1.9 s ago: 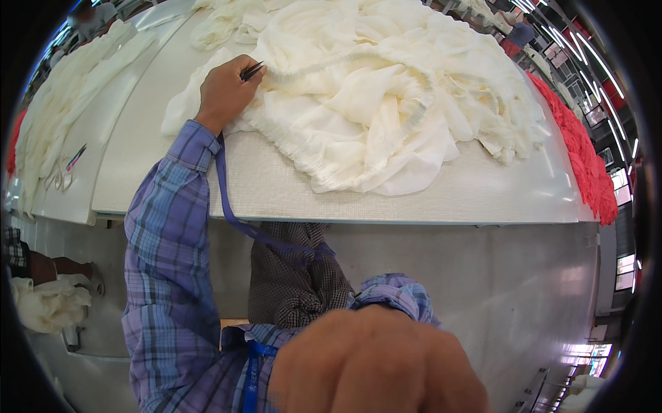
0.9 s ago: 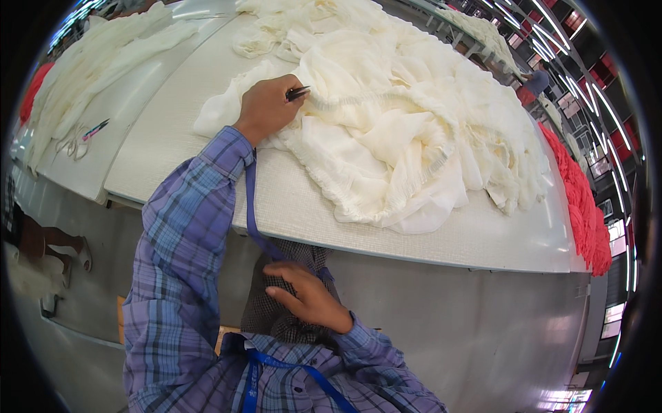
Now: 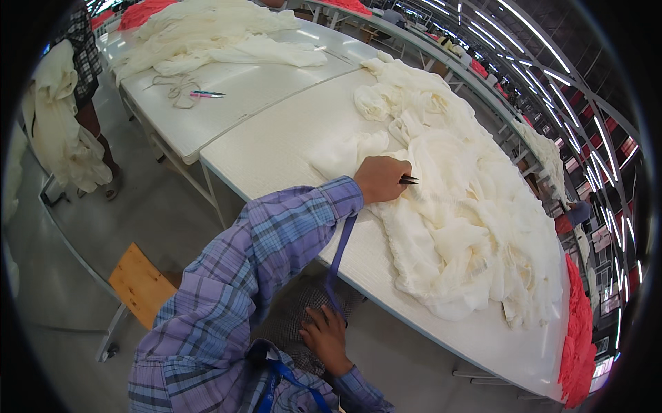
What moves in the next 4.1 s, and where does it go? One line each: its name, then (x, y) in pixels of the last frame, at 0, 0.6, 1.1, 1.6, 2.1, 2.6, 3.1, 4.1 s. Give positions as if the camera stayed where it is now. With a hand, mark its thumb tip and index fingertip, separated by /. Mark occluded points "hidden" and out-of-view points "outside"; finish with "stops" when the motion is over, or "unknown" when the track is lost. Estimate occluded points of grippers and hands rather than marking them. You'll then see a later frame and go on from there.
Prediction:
pink and blue thread snips with purple ribbon: (407, 180) (406, 182) (402, 180) (401, 180) (394, 177) (391, 176) (375, 175) (374, 175)
cream garment with elastic waistband: (440, 243) (444, 241) (438, 240) (441, 234) (442, 232) (440, 224) (446, 206) (444, 193)
left hand: (405, 185)/(404, 178) (404, 188)/(403, 180) (403, 184)/(400, 179) (401, 184)/(400, 177) (397, 181)/(397, 176) (396, 180)/(397, 173) (387, 178)/(381, 175) (385, 181)/(379, 178)
right hand: (302, 334)/(303, 321) (305, 332)/(310, 330) (310, 335)/(318, 333) (308, 340)/(319, 321) (311, 344)/(314, 332) (319, 312)/(333, 298) (404, 359)/(377, 306) (396, 231)/(409, 206)

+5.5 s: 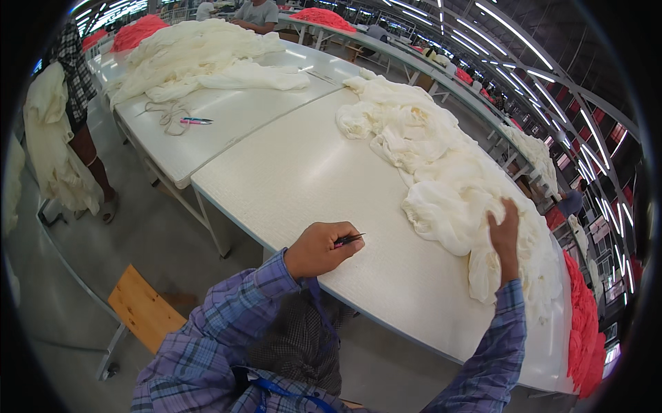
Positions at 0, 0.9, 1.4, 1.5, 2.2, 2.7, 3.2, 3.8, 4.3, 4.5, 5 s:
pink and blue thread snips with purple ribbon: (346, 241) (359, 213) (396, 201) (390, 199) (390, 218) (393, 223) (392, 222) (388, 217) (387, 214) (379, 205) (391, 210)
left hand: (360, 246)/(358, 245) (369, 217)/(369, 216) (356, 203)/(362, 204) (358, 207)/(361, 207) (232, 101)/(230, 95) (214, 98)/(216, 94) (257, 93)/(265, 79) (284, 96)/(285, 94) (308, 124)/(305, 122) (316, 146)/(309, 140) (354, 144)/(343, 119)
right hand: (490, 215)/(503, 199) (345, 239)/(341, 228) (385, 209)/(381, 214) (382, 210)/(378, 214) (384, 229)/(379, 230) (388, 233)/(384, 236) (385, 233)/(379, 236) (384, 229)/(379, 232) (381, 225)/(376, 228) (374, 217)/(368, 220) (386, 222)/(374, 223)

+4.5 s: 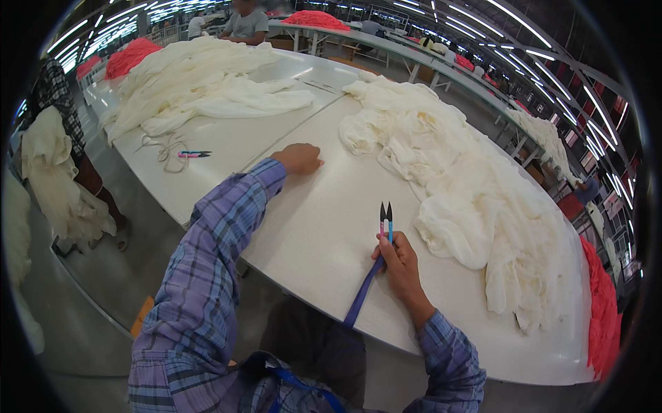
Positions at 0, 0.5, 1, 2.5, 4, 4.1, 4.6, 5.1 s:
pink and blue thread snips with purple ribbon: (386, 224) (399, 229) (386, 264) hidden (374, 306) (373, 303) (379, 302) (384, 300)
crumpled cream garment: (388, 112) (388, 112) (392, 111) (404, 120) (500, 116) (513, 133) (463, 173) (463, 173)
left hand: (316, 163)/(308, 157) (355, 156)/(341, 131) (407, 134)/(387, 108) (449, 118)/(441, 106) (538, 71)/(530, 66) (556, 94)/(546, 87) unknown
right hand: (382, 238)/(376, 240) (394, 243)/(382, 243) (381, 273)/(369, 274) (377, 315)/(377, 317) (374, 312)/(368, 313) (374, 310)/(369, 310) (375, 303)/(371, 304) (384, 306)/(380, 309)

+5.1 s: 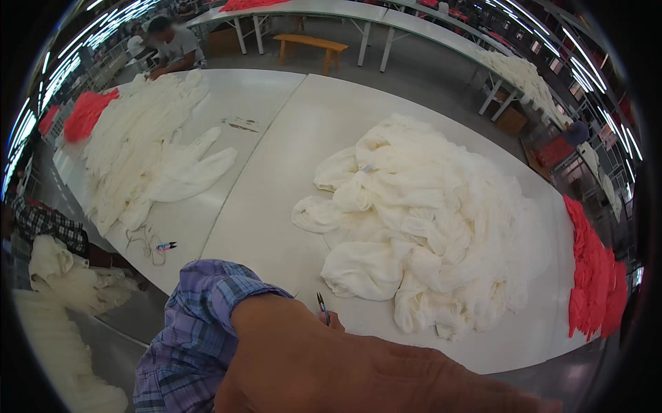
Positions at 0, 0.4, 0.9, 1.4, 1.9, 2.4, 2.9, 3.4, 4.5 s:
pink and blue thread snips with purple ribbon: (323, 309) (313, 296) (301, 279) (289, 263) (294, 263) (303, 267) (300, 268) (294, 263) (288, 262)
long cream garment: hidden hidden hidden hidden (122, 151) (132, 155) (134, 144) (141, 140) (167, 140)
left hand: outside (180, 374)/(166, 348) (65, 202)/(67, 194) (78, 194)/(76, 186) (142, 155)/(144, 166) (120, 175)/(110, 170) (124, 172)/(120, 168) (171, 164)/(170, 163) (186, 140)/(188, 146)
right hand: (321, 314)/(322, 315) (313, 305)/(313, 306) (281, 267)/(284, 270) (285, 266)/(290, 269) (289, 266)/(296, 268) (295, 273)/(304, 275) (295, 273)/(301, 274) (289, 267)/(296, 269) (284, 266)/(288, 268)

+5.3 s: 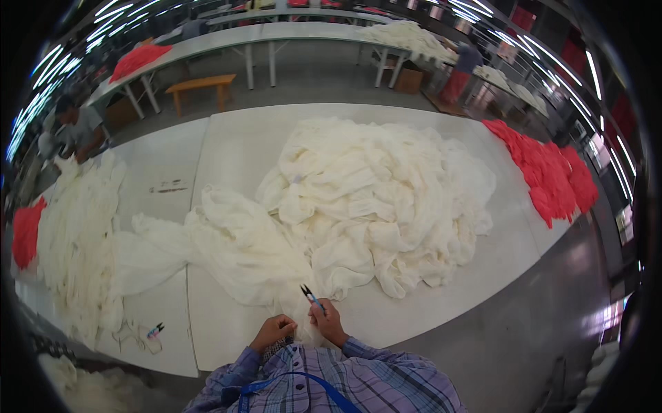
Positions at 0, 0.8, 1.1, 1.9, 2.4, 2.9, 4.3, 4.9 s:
pink and blue thread snips with purple ribbon: (312, 298) (286, 316) (275, 321) (254, 331) (260, 337) (262, 337) (278, 351) (260, 352)
long cream garment: (253, 253) (244, 255) (240, 265) (246, 262) (246, 267) (255, 295) (267, 323) (268, 322)
left hand: (291, 321)/(292, 323) (289, 318)/(288, 321) (281, 321)/(278, 324) (258, 330)/(255, 328) (265, 336)/(261, 332) (267, 338)/(265, 331) (293, 349)/(287, 341) (276, 348)/(269, 339)
right hand: (313, 305)/(311, 309) (316, 323)/(319, 311) (320, 324)/(320, 316) (316, 304)/(317, 302) (319, 318)/(320, 313) (321, 317)/(318, 314) (300, 318)/(290, 309) (302, 315)/(294, 303)

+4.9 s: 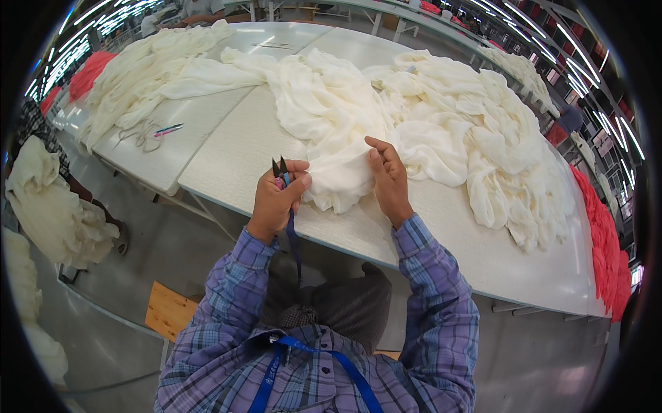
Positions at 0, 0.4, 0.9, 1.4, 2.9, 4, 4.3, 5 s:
pink and blue thread snips with purple ribbon: (281, 176) (266, 172) (279, 176) (281, 176) (290, 174) (290, 174) (289, 171) (291, 186)
long cream garment: (329, 119) (329, 115) (328, 117) (324, 119) (334, 145) (335, 148) (332, 143) (322, 121)
left hand: (308, 179)/(306, 167) (291, 168)/(290, 161) (300, 173)/(301, 169) (302, 173)/(303, 171) (309, 175)/(310, 173) (310, 173)/(310, 172) (306, 170)/(309, 168) (315, 182)/(310, 187)
right hand: (370, 152)/(365, 140) (346, 183)/(355, 141) (369, 168)/(372, 169) (378, 155)/(381, 150) (404, 251)/(406, 245) (356, 277)/(368, 257) (356, 262)/(340, 242) (359, 159)/(356, 157)

